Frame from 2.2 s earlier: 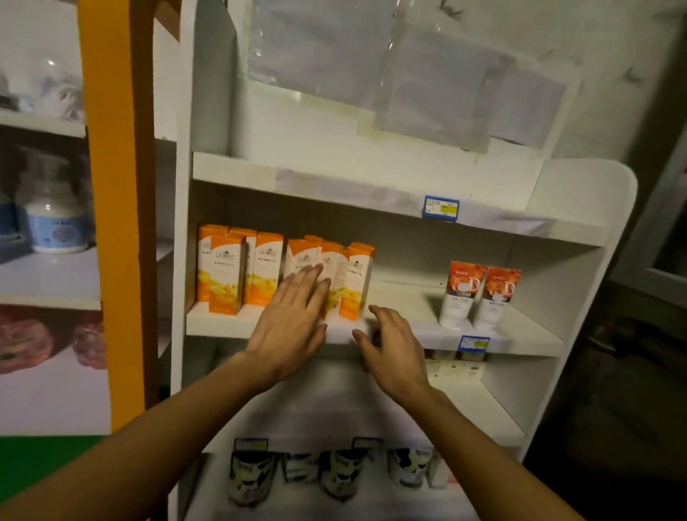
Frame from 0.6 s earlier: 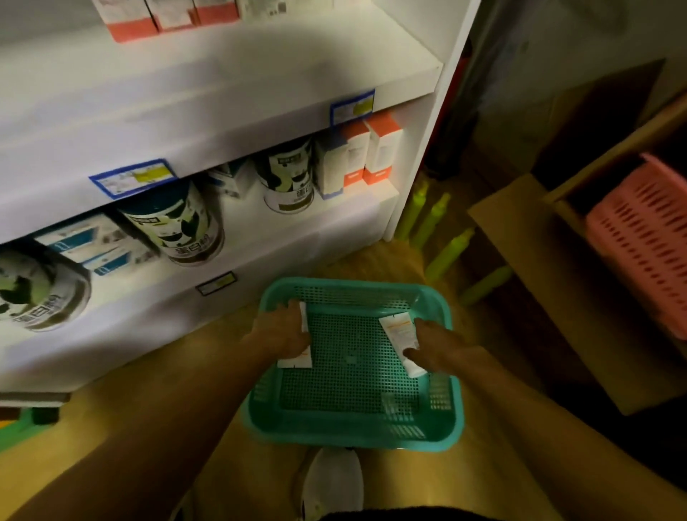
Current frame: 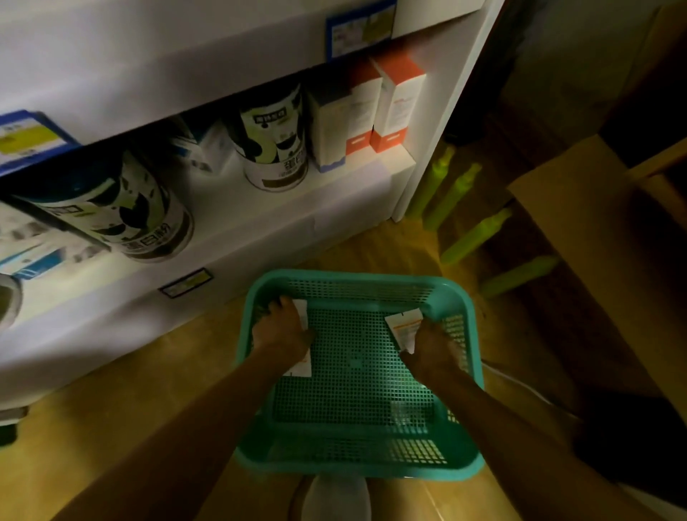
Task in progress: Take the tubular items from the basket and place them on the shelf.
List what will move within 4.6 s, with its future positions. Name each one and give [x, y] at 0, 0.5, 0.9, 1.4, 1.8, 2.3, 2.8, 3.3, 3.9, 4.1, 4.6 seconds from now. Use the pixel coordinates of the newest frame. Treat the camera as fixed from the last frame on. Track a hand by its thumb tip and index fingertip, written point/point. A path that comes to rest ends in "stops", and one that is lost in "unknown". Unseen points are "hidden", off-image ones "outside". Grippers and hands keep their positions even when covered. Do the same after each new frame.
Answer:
white and orange tube: [299, 344] [310, 345] [291, 322] [96, 341] hidden hidden hidden hidden hidden hidden hidden
white and orange tube: [406, 331] [382, 341] [362, 317] [314, 324] hidden hidden hidden hidden hidden hidden hidden
left hand: [315, 327]/[281, 292] [323, 346]/[301, 309] [309, 332]/[286, 278] [205, 325]/[142, 164] unknown
right hand: [398, 354]/[423, 327] [370, 354]/[381, 332] [346, 331]/[360, 296] [294, 315]/[326, 209] unknown

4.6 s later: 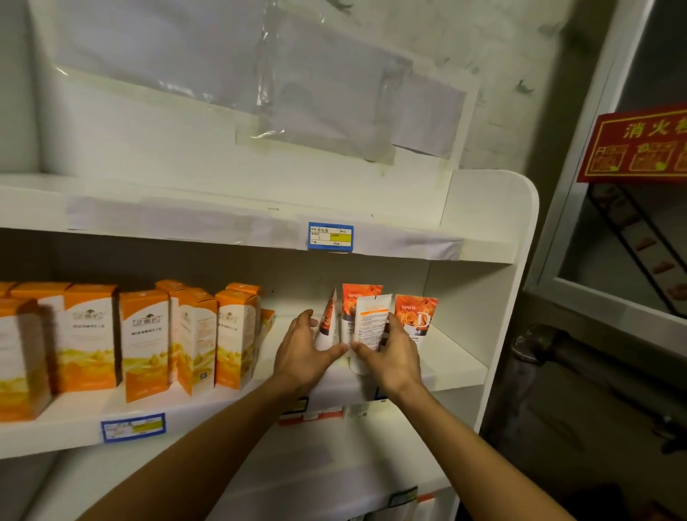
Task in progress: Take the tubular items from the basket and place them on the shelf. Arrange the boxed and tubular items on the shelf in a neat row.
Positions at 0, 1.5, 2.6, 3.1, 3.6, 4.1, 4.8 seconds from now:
orange and white box: [16, 361] [16, 361] [17, 370] [12, 365] outside outside outside
orange and white box: [146, 345] [146, 345] [125, 352] [75, 356] [30, 355] [26, 348] [21, 355]
left hand: [346, 344]/[313, 308] [216, 372]/[236, 331] [19, 326]/[32, 263] outside/[17, 296] outside outside outside/[9, 261]
right hand: [348, 344]/[371, 317] [291, 365]/[312, 324] [116, 320]/[114, 284] [62, 321]/[72, 283] [14, 315]/[29, 278] [20, 314]/[38, 281] [42, 328]/[72, 263]

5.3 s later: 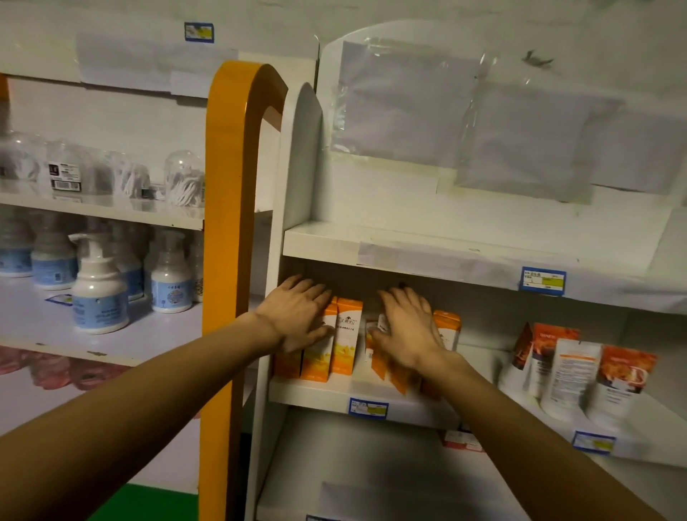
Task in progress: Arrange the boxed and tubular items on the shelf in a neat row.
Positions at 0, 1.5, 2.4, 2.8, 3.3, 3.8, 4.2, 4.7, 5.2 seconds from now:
orange and white box: [379, 346] [370, 342] [344, 344] [343, 343] [346, 349] stops
orange and white box: [403, 376] [403, 376] [403, 376] [403, 376] [403, 376] [408, 353] [393, 343] [375, 339] [379, 337]
left hand: [335, 324]/[334, 284] [341, 334]/[347, 291] [336, 336]/[343, 284] [338, 329]/[333, 286] [340, 332]/[336, 286] [366, 330]/[361, 287] [360, 328]/[357, 294] [360, 335]/[360, 294] [382, 322]/[370, 291]
right hand: [369, 324]/[379, 286] [374, 327]/[369, 289] [349, 325]/[347, 296] [346, 320]/[350, 292] [363, 318]/[378, 283] [402, 336]/[407, 306] [390, 327]/[386, 297] [377, 324]/[370, 295] [418, 308]/[422, 282]

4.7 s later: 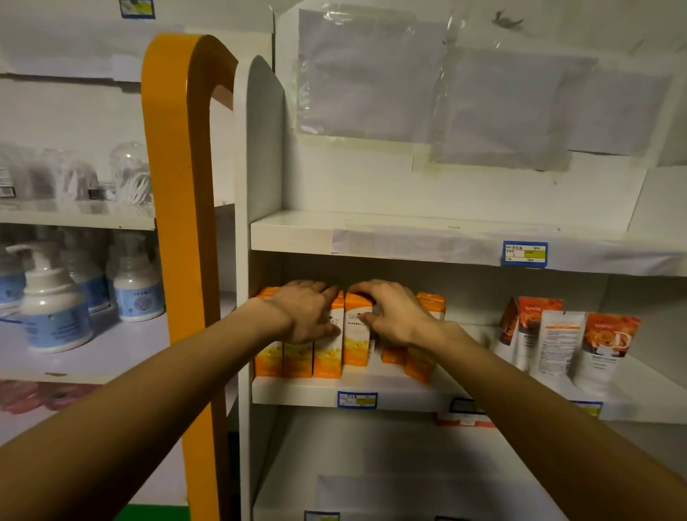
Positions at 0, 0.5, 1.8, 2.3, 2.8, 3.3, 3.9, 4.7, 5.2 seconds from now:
orange and white box: [357, 330] [364, 327] [369, 328] [362, 330] [375, 302] stops
orange and white box: [421, 360] [421, 360] [426, 339] [383, 336] [374, 334] [362, 331] [358, 333] [360, 335] [373, 340]
left hand: [342, 327]/[339, 284] [363, 311]/[350, 279] [359, 297]/[363, 289] [358, 292]/[356, 284] [358, 303]/[352, 282] [360, 315]/[349, 282] [355, 321]/[350, 287] [356, 324]/[355, 292] [402, 328]/[392, 292]
right hand: [359, 313]/[351, 284] [400, 293]/[403, 265] [419, 323]/[414, 294] [379, 312]/[377, 288] [366, 321]/[382, 280] [357, 332]/[358, 312] [350, 341]/[353, 319] [375, 338]/[372, 313] [439, 334]/[450, 300]

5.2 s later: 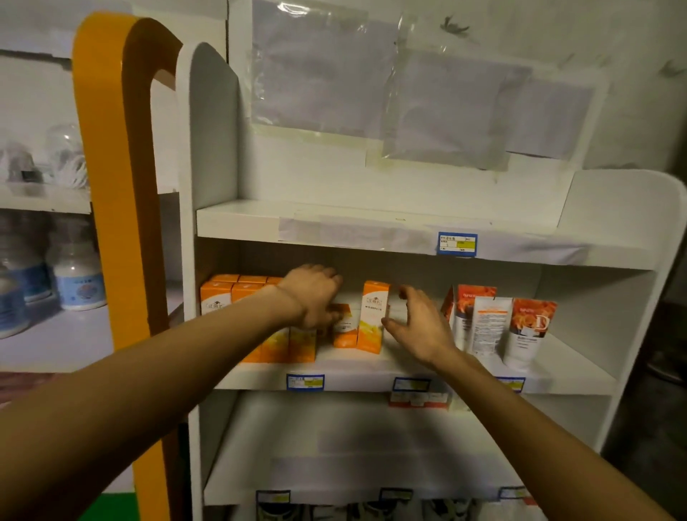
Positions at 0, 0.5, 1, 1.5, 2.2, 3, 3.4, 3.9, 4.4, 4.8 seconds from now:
orange and white box: [371, 316] [374, 314] [385, 312] [397, 315] [401, 318] [403, 320] [403, 313] [394, 328] stops
orange and white box: [345, 327] [345, 327] [345, 327] [375, 320] [376, 324] [377, 322] [377, 324] [376, 322] [377, 319] [372, 319]
left hand: [346, 312]/[340, 279] [350, 343]/[325, 324] [365, 336]/[348, 311] [390, 345]/[357, 326] [385, 345]/[360, 314] [382, 319]/[363, 298] [371, 306]/[378, 279] [372, 293]/[372, 280] [365, 299]/[374, 276] [368, 291]/[377, 274]
right hand: [382, 318]/[394, 287] [373, 321]/[382, 301] [387, 319]/[392, 298] [399, 322]/[402, 303] [404, 325]/[405, 306] [407, 330]/[410, 306] [407, 325]/[411, 300] [394, 339]/[397, 316] [391, 339]/[392, 317] [386, 339]/[388, 316]

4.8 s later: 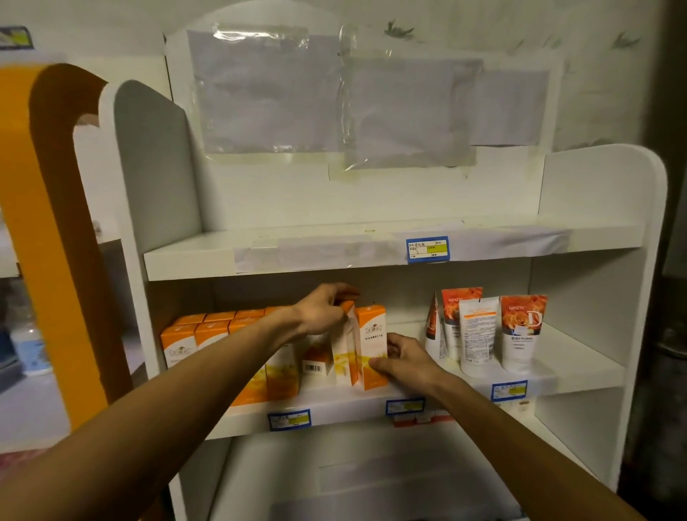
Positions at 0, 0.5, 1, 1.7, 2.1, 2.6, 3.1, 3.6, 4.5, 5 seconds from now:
orange and white box: [372, 346] [362, 349] [338, 348] [327, 351] [319, 351] [316, 348] [322, 349] [318, 350] [316, 350] [312, 352]
orange and white box: [345, 345] [338, 345] [323, 332] [313, 339] [304, 339] [303, 331] [305, 346] [303, 345] [306, 306] [312, 306]
orange and white box: [317, 360] [317, 360] [317, 360] [317, 360] [350, 346] [347, 343] [350, 325] [345, 329] [352, 331] [342, 340]
left hand: [345, 312]/[354, 291] [336, 318]/[349, 289] [316, 315]/[318, 300] [327, 330]/[314, 304] [315, 333]/[310, 314] [311, 330]/[309, 307] [325, 325]/[313, 314] [316, 329]/[312, 313] [312, 328]/[313, 308] [311, 331]/[313, 304]
right hand: [371, 361]/[372, 335] [359, 370]/[359, 339] [337, 366]/[340, 337] [327, 371]/[327, 341] [361, 355]/[354, 321] [340, 353]/[345, 323] [347, 324]/[346, 294] [337, 313]/[330, 294] [350, 318]/[344, 293] [341, 327]/[344, 304]

